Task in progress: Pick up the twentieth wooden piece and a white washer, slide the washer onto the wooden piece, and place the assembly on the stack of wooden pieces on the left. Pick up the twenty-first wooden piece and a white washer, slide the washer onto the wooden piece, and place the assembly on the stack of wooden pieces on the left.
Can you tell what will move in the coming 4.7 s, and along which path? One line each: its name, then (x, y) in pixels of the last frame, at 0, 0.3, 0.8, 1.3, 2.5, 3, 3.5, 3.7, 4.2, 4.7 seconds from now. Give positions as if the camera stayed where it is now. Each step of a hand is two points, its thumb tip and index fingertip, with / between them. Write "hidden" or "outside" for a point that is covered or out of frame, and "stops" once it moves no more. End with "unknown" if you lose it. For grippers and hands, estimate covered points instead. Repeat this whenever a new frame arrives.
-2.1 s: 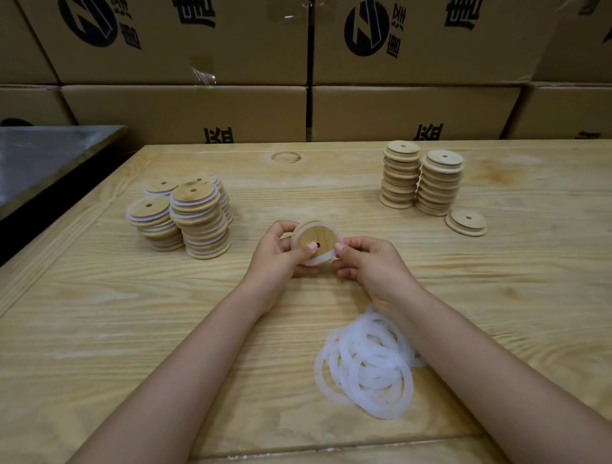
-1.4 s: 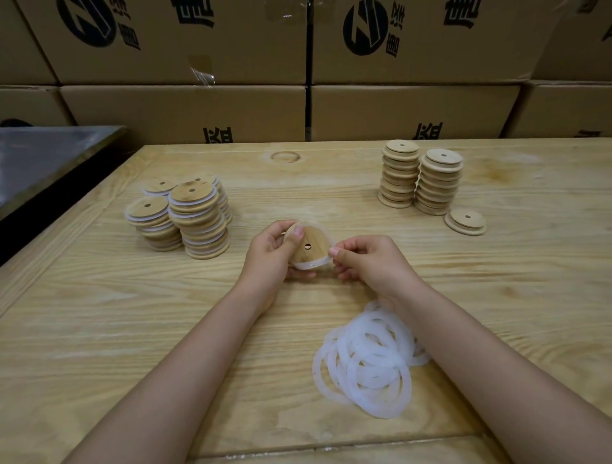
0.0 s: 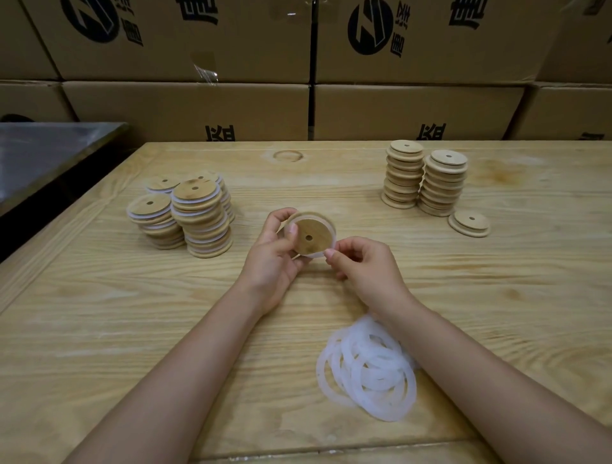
round wooden lid with hole: (310, 235) (306, 238) (312, 238) (311, 239) (315, 241) (306, 255) (259, 238) (257, 237) stops
white ring washer: (310, 236) (308, 238) (313, 240) (312, 239) (315, 242) (306, 257) (259, 239) (258, 238) (255, 238) (252, 239)
round wooden lid with hole: (471, 223) (471, 223) (471, 223) (471, 223) (471, 223) (471, 223) (471, 223) (471, 223) (448, 229) (334, 261)
left hand: (300, 225)/(300, 213) (293, 223)/(296, 219) (304, 229)/(299, 225) (300, 229)/(300, 228) (303, 230)/(308, 218) (318, 275)/(301, 226) (264, 250)/(255, 237) (259, 251)/(250, 239) (285, 247)/(285, 244) (321, 246)/(317, 231)
right hand: (324, 250)/(325, 254) (324, 251)/(328, 258) (331, 243)/(328, 255) (324, 248)/(325, 261) (320, 260)/(328, 220) (317, 262)/(318, 235) (378, 235)/(375, 240) (430, 221)/(431, 221) (433, 229)/(458, 228) (319, 275)/(331, 236)

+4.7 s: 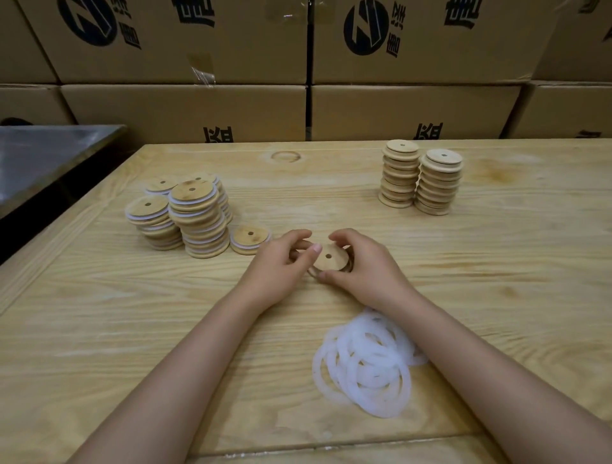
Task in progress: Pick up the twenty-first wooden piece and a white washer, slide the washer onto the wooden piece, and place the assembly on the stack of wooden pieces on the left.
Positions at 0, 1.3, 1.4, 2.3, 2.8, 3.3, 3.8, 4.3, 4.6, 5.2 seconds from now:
round wooden lid with hole: (329, 259) (321, 251) (324, 253) (327, 254) (325, 253) (321, 252) (317, 250) (315, 247) (302, 241) (300, 243)
white ring washer: hidden (339, 282) (338, 268) (329, 254) (327, 251) (323, 253) (319, 250) (316, 247) (304, 240) (304, 240)
left hand: (318, 246)/(314, 231) (313, 248)/(314, 242) (317, 249)/(319, 243) (314, 241)/(311, 244) (311, 238)/(308, 242) (319, 242)/(324, 234) (309, 237)/(311, 232) (315, 232)/(309, 221) (300, 224)/(301, 223) (298, 225)/(297, 225)
right hand: (316, 274)/(328, 235) (342, 271)/(342, 264) (339, 257)/(339, 246) (339, 235)/(341, 236) (339, 235)/(340, 235) (334, 237)/(338, 235) (339, 242)/(339, 247) (336, 245)/(335, 249) (326, 248)/(326, 253) (327, 247)/(326, 253)

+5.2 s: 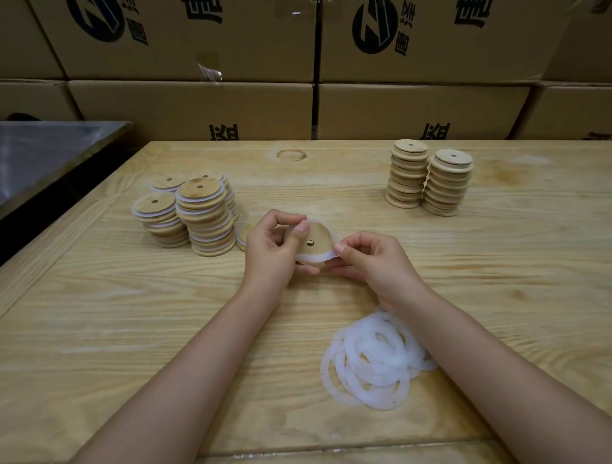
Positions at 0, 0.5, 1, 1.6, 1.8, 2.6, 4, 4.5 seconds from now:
left hand: (306, 224)/(305, 224) (310, 229)/(307, 227) (307, 225)/(305, 224) (298, 220)/(299, 219) (301, 218)/(299, 215) (297, 215)/(297, 210) (312, 228)/(317, 225) (309, 227)/(317, 225)

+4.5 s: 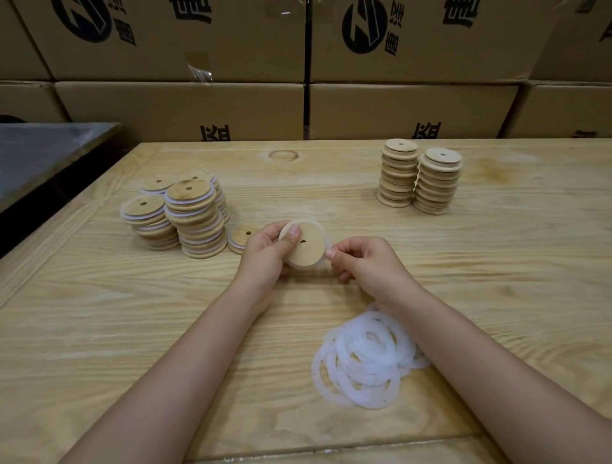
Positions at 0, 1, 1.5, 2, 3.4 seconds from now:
round wooden lid with hole: (304, 243) (306, 241) (302, 236) (308, 238) (249, 229)
white ring washer: (305, 243) (307, 243) (303, 239) (308, 240) (249, 232)
left hand: (300, 228)/(308, 225) (301, 225)/(307, 227) (295, 220)/(298, 223) (296, 226)/(304, 212) (262, 238)/(230, 228)
right hand: (323, 252)/(326, 260) (322, 251)/(325, 265) (315, 255)/(316, 266) (316, 254)/(329, 219) (354, 237)/(351, 234)

